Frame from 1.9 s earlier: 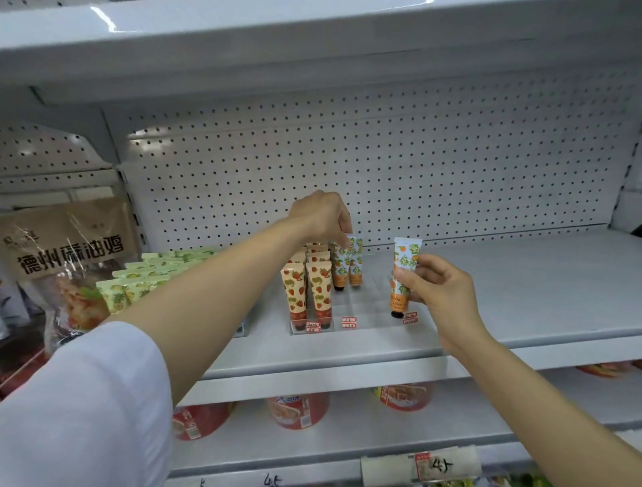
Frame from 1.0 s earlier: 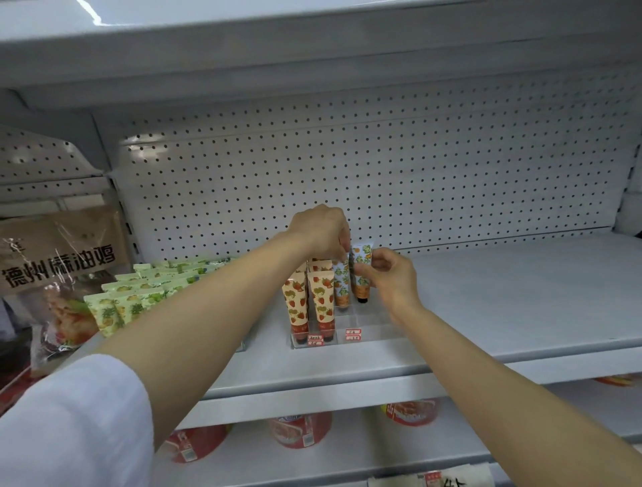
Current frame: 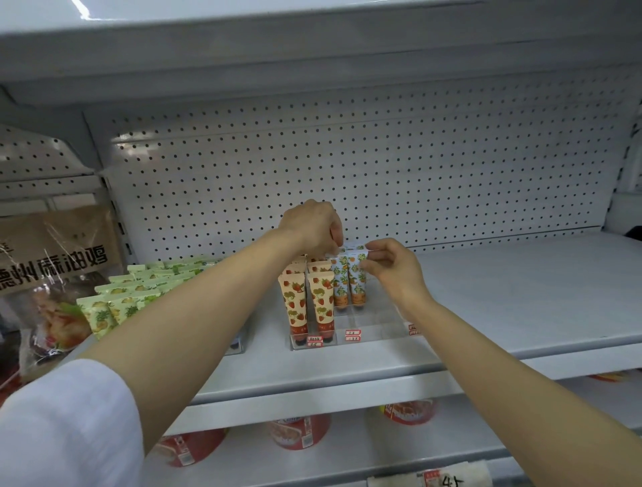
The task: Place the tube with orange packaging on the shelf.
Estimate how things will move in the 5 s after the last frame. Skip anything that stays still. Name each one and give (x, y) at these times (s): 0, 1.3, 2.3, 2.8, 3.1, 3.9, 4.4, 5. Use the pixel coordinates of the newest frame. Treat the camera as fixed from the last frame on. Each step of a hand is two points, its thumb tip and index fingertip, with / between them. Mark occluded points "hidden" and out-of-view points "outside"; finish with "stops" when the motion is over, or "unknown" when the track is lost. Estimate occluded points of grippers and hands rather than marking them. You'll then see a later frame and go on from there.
small orange-print tube: hidden outside outside outside outside outside (296, 303) (355, 273)
small orange-print tube: hidden outside outside outside outside (118, 459) (412, 380) (472, 372)
left hand: (336, 250)/(340, 243) outside outside outside outside outside/(2, 427) (293, 273)/(286, 252) (356, 258)/(351, 243)
right hand: (360, 263)/(366, 248) outside/(48, 424) outside outside outside (116, 470)/(125, 442) (405, 388)/(409, 359) (466, 378)/(474, 360)

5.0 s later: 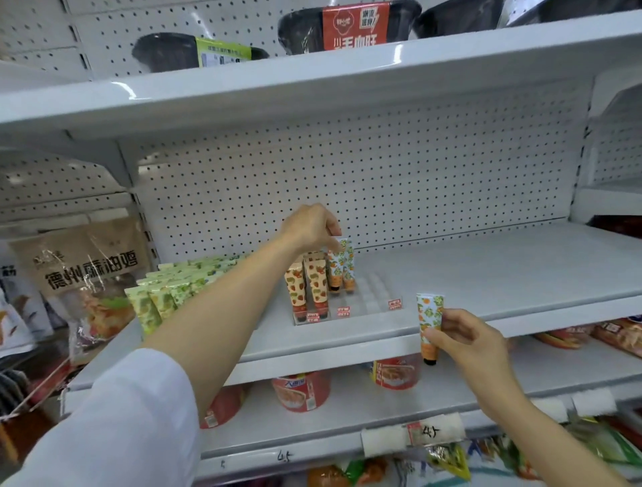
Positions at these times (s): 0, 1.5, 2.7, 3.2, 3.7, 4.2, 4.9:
small orange-print tube: (341, 259) (333, 276) (329, 279) hidden hidden hidden hidden
small orange-print tube: (429, 327) (350, 273) stops
left hand: (343, 248)/(339, 237) (332, 256)/(331, 248) (290, 259)/(286, 223) (79, 404)/(75, 331) outside outside outside
right hand: (426, 332)/(431, 318) (347, 278)/(350, 265) (350, 254)/(362, 222) (239, 308)/(252, 258) outside outside outside

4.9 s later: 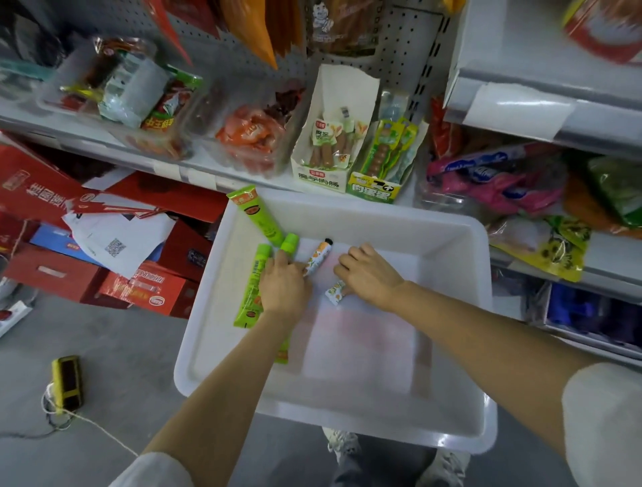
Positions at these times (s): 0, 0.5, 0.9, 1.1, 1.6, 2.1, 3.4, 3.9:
small orange-print tube: (316, 259) (343, 224) outside hidden hidden hidden hidden hidden
small orange-print tube: (340, 289) (396, 238) outside hidden hidden hidden hidden hidden
left hand: (303, 275)/(300, 272) (335, 210)/(337, 211) outside unknown
right hand: (353, 293)/(353, 279) (391, 246)/(400, 241) outside unknown

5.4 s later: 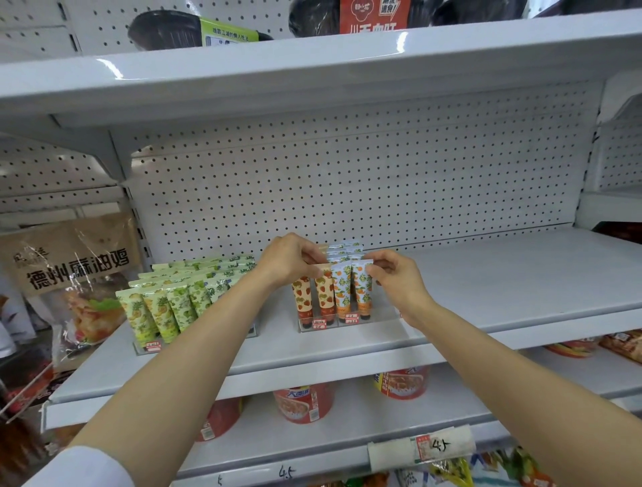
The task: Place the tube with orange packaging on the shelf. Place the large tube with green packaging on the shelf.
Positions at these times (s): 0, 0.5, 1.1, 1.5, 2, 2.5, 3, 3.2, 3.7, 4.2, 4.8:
large green tube: hidden hidden outside outside outside outside outside outside outside outside (182, 429)
large green tube: hidden hidden outside outside outside outside outside outside outside outside (39, 390)
large green tube: hidden hidden outside outside outside outside outside outside outside outside (43, 401)
left hand: (323, 275)/(326, 262) (310, 273)/(310, 242) (74, 445)/(69, 357) outside outside outside outside unknown
right hand: (370, 267)/(364, 258) (377, 259)/(376, 239) (259, 316)/(272, 272) outside/(49, 477) outside outside outside outside outside outside (173, 434)/(192, 421)

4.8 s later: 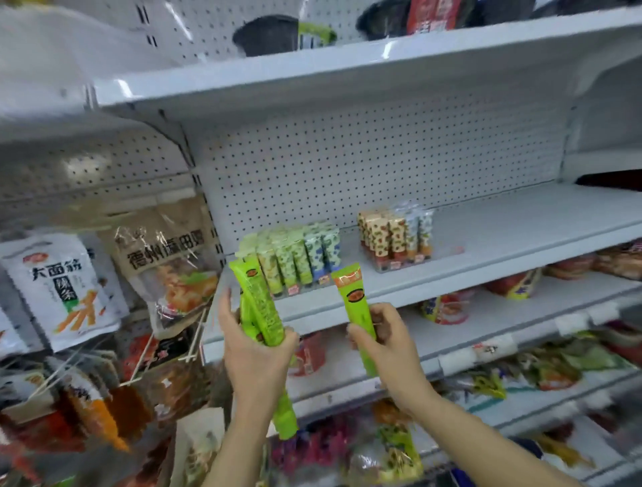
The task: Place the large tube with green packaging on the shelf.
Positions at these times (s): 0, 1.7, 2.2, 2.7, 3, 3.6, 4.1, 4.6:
large green tube: (359, 318) (417, 206) (415, 208) (445, 180) stops
large green tube: (260, 300) (387, 224) (419, 216) (444, 212) (471, 206) (447, 189) (436, 199) (432, 205)
large green tube: (280, 404) (409, 281) (432, 272) (452, 284) (469, 291) (409, 274) (408, 280) (423, 267)
large green tube: (248, 316) (365, 243) (391, 234) (416, 229) (439, 227) (362, 225) (358, 235) (379, 219)
left hand: (293, 329)/(235, 289) (398, 249)/(357, 219) (429, 244)/(380, 210) (447, 243)/(405, 204) (471, 251)/(442, 198) (386, 240)/(361, 220) (384, 250)/(357, 231) (401, 233)/(376, 214)
right hand: (350, 325)/(358, 317) (407, 214)/(414, 206) (409, 216)/(413, 204) (439, 216)/(435, 208) (439, 226)/(447, 208) (441, 190)/(437, 182) (430, 200)/(425, 189) (426, 208)/(421, 198)

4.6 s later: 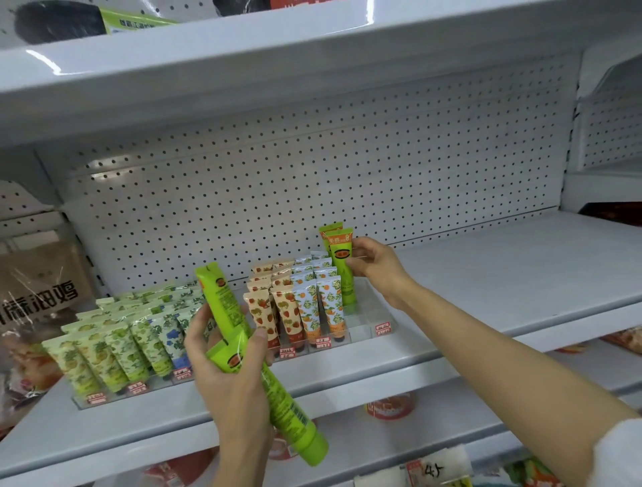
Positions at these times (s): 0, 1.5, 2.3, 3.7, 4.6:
large green tube: (343, 266) (330, 262) stops
large green tube: (274, 397) (399, 268) (348, 270) (335, 266) (335, 266)
large green tube: (224, 306) (248, 356) (237, 362) (325, 325) (352, 277)
left hand: (262, 327)/(213, 302) (253, 340)/(258, 324) (240, 349)/(244, 332) (339, 339)/(316, 309) (269, 372)/(245, 347)
right hand: (348, 261)/(342, 249) (406, 262)/(386, 269) (339, 281)/(355, 262) (327, 342)/(333, 314) (354, 273)/(355, 252)

